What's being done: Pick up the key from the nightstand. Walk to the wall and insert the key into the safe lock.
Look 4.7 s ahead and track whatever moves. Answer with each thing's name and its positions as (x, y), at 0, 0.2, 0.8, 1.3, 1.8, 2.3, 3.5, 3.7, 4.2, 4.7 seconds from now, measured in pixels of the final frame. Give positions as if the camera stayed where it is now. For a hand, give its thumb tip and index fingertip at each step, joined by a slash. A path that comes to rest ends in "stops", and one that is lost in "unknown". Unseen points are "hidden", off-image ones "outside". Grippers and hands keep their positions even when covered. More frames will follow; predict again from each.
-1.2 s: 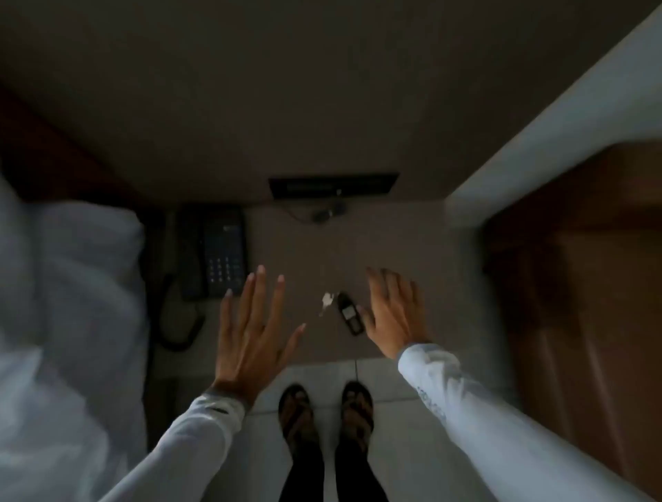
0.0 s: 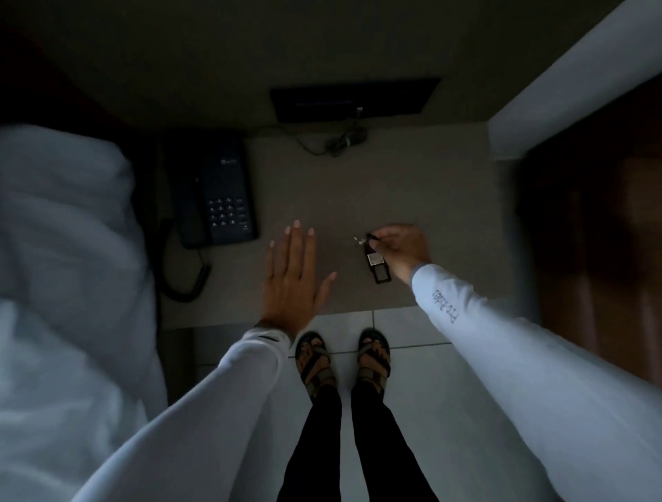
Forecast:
keys with black fob: (374, 257) (394, 240) hidden hidden hidden hidden hidden hidden hidden hidden
left hand: (330, 269)/(304, 232) (337, 253)/(304, 203) unknown
right hand: (374, 247)/(374, 245) (396, 225)/(397, 218) unknown

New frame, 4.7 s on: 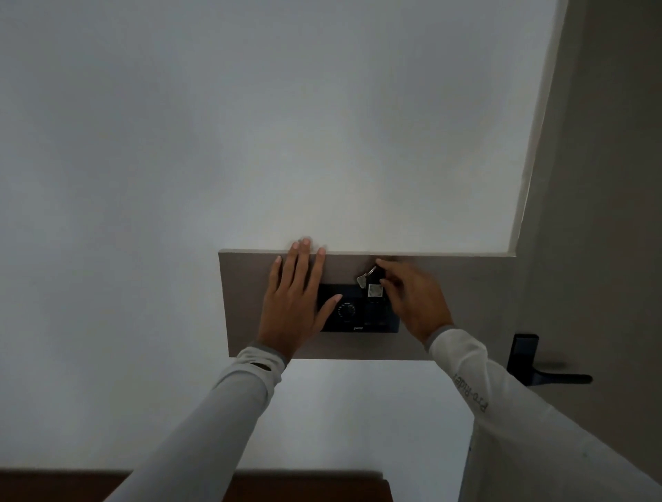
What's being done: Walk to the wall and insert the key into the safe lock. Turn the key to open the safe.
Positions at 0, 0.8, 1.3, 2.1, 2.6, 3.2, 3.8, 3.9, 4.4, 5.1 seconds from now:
left hand: (335, 289)/(315, 248) (339, 295)/(315, 254) (337, 298)/(313, 255) (337, 300)/(314, 258) (334, 300)/(315, 257) (330, 300)/(315, 257) (333, 301)/(317, 260) (334, 303)/(318, 262) (330, 304)/(315, 260) (329, 305)/(315, 261)
right hand: (386, 281)/(380, 261) (378, 282)/(380, 267) (373, 275)/(373, 274) (380, 280)/(375, 272) (379, 278)/(373, 268) (378, 279)/(375, 266) (359, 289)/(363, 283) (363, 287)/(364, 286) (375, 282)/(366, 265) (378, 256)/(372, 247)

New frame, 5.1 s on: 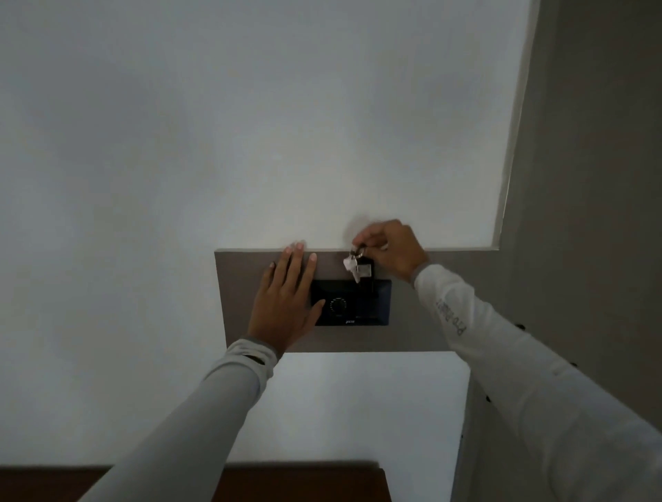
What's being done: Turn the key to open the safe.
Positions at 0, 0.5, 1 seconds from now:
keys with black fob: (362, 269) (363, 288) (364, 289)
right hand: (367, 252)/(361, 243) (368, 276)/(364, 264) (367, 282)/(373, 241)

